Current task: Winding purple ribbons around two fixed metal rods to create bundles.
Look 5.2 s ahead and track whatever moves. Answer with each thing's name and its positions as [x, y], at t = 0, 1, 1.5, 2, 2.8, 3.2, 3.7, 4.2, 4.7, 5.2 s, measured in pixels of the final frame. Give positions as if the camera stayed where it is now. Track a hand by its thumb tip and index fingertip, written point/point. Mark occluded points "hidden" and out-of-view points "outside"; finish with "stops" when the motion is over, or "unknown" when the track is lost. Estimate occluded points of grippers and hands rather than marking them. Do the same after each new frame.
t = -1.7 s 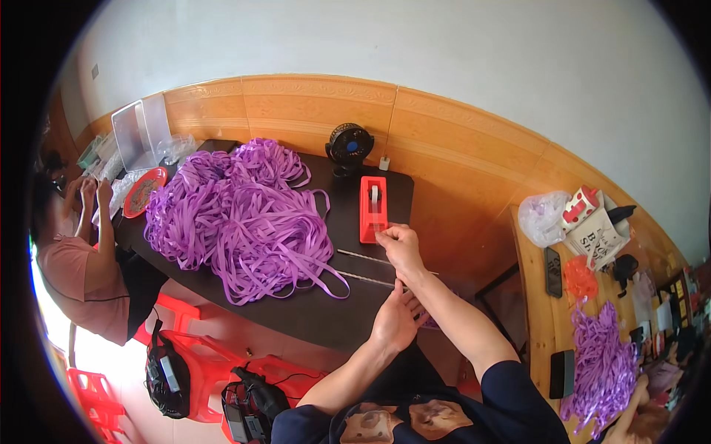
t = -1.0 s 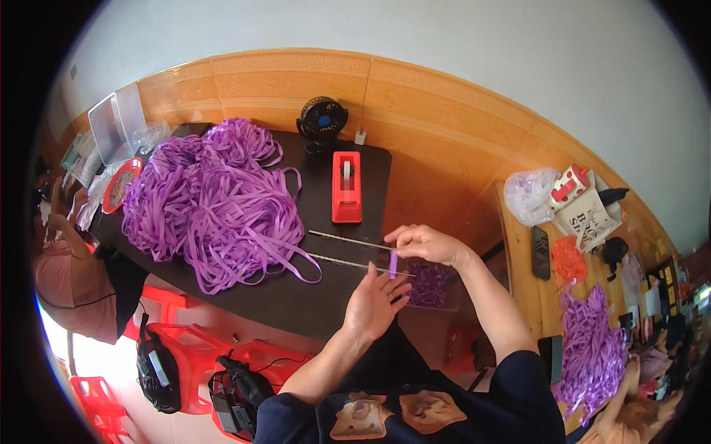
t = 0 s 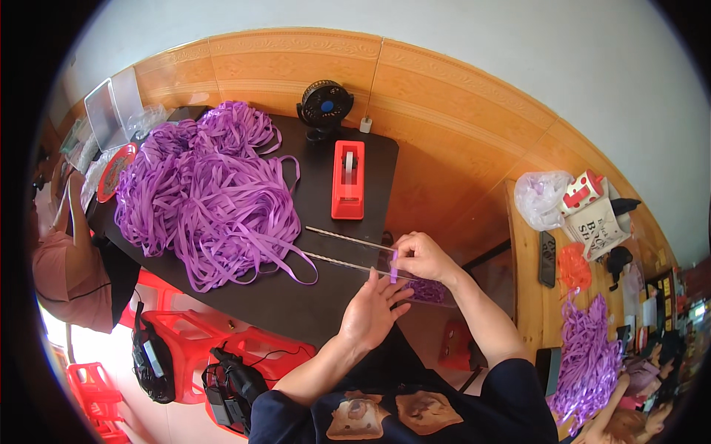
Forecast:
purple ribbon: [394, 265] [394, 266] [392, 267] [393, 269] [394, 267] [393, 267] [391, 267] [391, 267] [418, 277] hidden
purple ribbon: [300, 254] [300, 254] [300, 254] [300, 254] [300, 254] [300, 254] [300, 254] [300, 254] [300, 254] [317, 287]
left hand: [370, 271]/[400, 275] [369, 270]/[402, 273] [365, 271]/[400, 275] [367, 275]/[400, 277] [369, 273]/[403, 275] [366, 271]/[401, 274] [363, 271]/[399, 277] [365, 271]/[399, 274] [391, 328]/[399, 316] [370, 321]/[376, 312]
right hand: [397, 265]/[404, 265] [403, 264]/[406, 269] [408, 272]/[405, 273] [388, 269]/[384, 272] [402, 264]/[398, 238] [402, 259]/[389, 239] [418, 255]/[395, 241] [413, 266]/[400, 240] [424, 256]/[417, 240] [416, 313]/[409, 288]

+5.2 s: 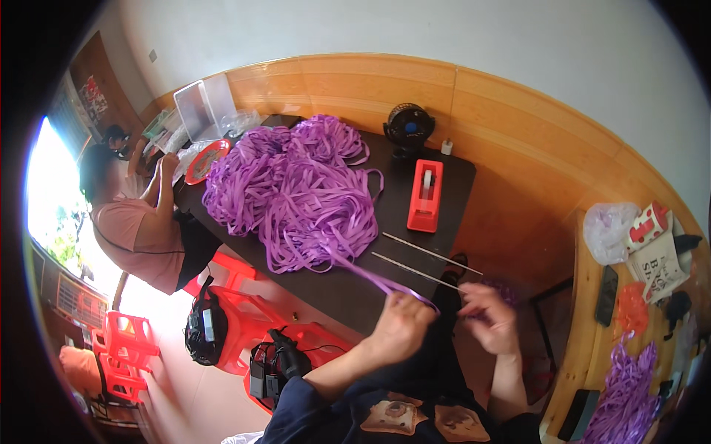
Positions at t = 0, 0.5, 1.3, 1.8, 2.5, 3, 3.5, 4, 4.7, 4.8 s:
purple ribbon: [383, 284] [492, 328] [461, 349] [453, 357] [454, 354] [456, 353] [470, 343] stops
left hand: [424, 324]/[432, 316] [440, 350]/[441, 356] [456, 331]/[466, 340] [458, 345]/[459, 352] [457, 349]/[454, 360] [449, 356]/[450, 358] [457, 351]/[461, 356] [466, 349]/[473, 354] [466, 349]/[471, 361] [466, 351]/[471, 362]
right hand: [469, 326]/[467, 299] [544, 310]/[538, 302] [488, 337]/[487, 330] [464, 359]/[466, 345] [464, 357]/[468, 351] [462, 358]/[462, 355] [482, 341]/[483, 335] [492, 327]/[494, 320] [476, 352]/[477, 348] [476, 353]/[477, 348]

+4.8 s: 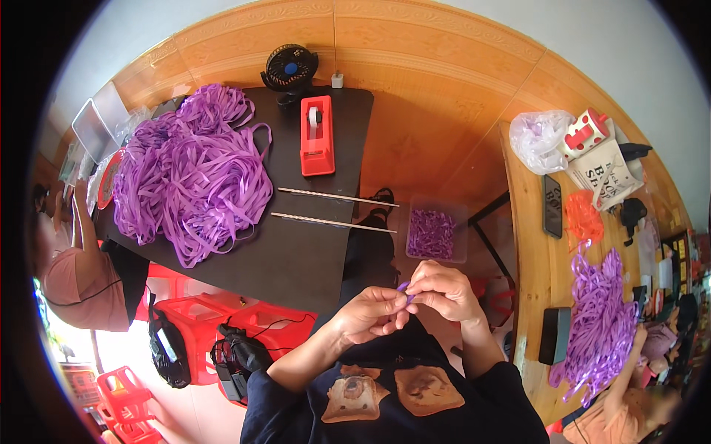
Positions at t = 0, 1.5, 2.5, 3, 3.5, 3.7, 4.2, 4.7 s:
purple ribbon: [405, 292] [403, 299] [389, 265] [397, 274] [399, 287] [396, 288] [400, 276] [389, 210]
left hand: [402, 299]/[412, 310] [406, 296]/[421, 291] [390, 264]/[407, 235] [404, 269]/[410, 244] [404, 292]/[413, 285] [401, 292]/[409, 285] [403, 286]/[409, 281] [387, 235]/[388, 230]
right hand: [414, 299]/[413, 294] [418, 284]/[416, 273] [392, 295]/[389, 294] [399, 304]/[397, 293] [400, 275]/[397, 261] [399, 273]/[396, 263] [414, 247]/[410, 242] [396, 189]/[394, 181]

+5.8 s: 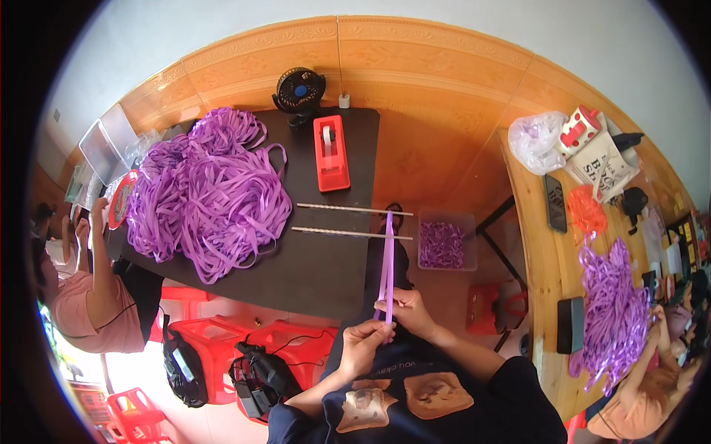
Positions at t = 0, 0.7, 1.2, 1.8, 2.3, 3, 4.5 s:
purple ribbon: [388, 269] [385, 274] [384, 276] [387, 275] [387, 278] [389, 267] [391, 188]
left hand: [387, 328]/[393, 325] [378, 340]/[380, 339] [382, 344]/[374, 335] [383, 346]/[378, 339] [372, 310]/[376, 303] [389, 302]/[390, 305] [397, 262]/[404, 254]
right hand: [380, 304]/[378, 305] [380, 339]/[379, 342] [383, 311]/[381, 316] [379, 317]/[379, 323] [382, 320]/[379, 325] [408, 277]/[401, 268] [391, 167]/[392, 175]

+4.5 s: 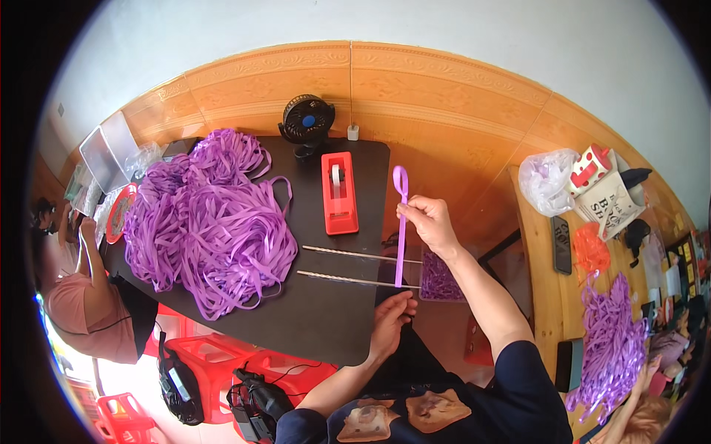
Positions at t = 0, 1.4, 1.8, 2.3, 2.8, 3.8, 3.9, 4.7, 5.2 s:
purple ribbon: [401, 231] [396, 296] [395, 297] [395, 300] [396, 296] [398, 297] [397, 296] [403, 278] [399, 259]
left hand: [403, 303]/[409, 294] [390, 338]/[399, 335] [389, 340]/[397, 340] [385, 349]/[388, 349] [391, 341]/[393, 335] [395, 343]/[397, 347] [395, 344]/[397, 347] [398, 324]/[403, 313] [398, 278]/[388, 260]
right hand: [402, 208]/[402, 217] [405, 320]/[403, 312] [397, 329]/[399, 312] [392, 342]/[393, 325] [394, 345]/[399, 334] [414, 335]/[413, 327] [407, 335]/[402, 327] [415, 274]/[407, 268] [397, 246]/[398, 252]

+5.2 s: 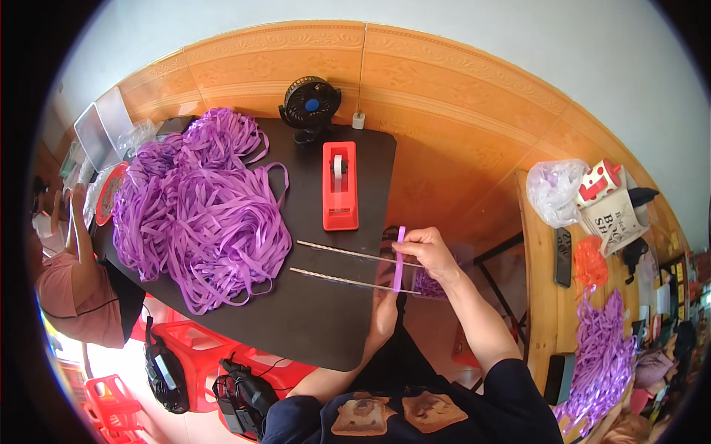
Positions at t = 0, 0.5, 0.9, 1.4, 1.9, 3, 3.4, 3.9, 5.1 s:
purple ribbon: [399, 260] [397, 273] [394, 270] [395, 275] [400, 278] [398, 290] [399, 288] [401, 285] [397, 280]
left hand: [396, 280]/[386, 260] [395, 280]/[401, 274] [389, 282]/[395, 277] [401, 299]/[400, 284] [379, 289]/[404, 287] [363, 275]/[407, 285] [365, 279]/[412, 286] [366, 277]/[406, 284] unknown
right hand: [397, 246]/[398, 252] [403, 284]/[396, 280] [394, 297]/[390, 289] [395, 298]/[389, 303] [400, 301]/[393, 304] [344, 191]/[344, 198] [355, 215]/[359, 221] [375, 228]/[374, 228] [402, 278]/[411, 277]

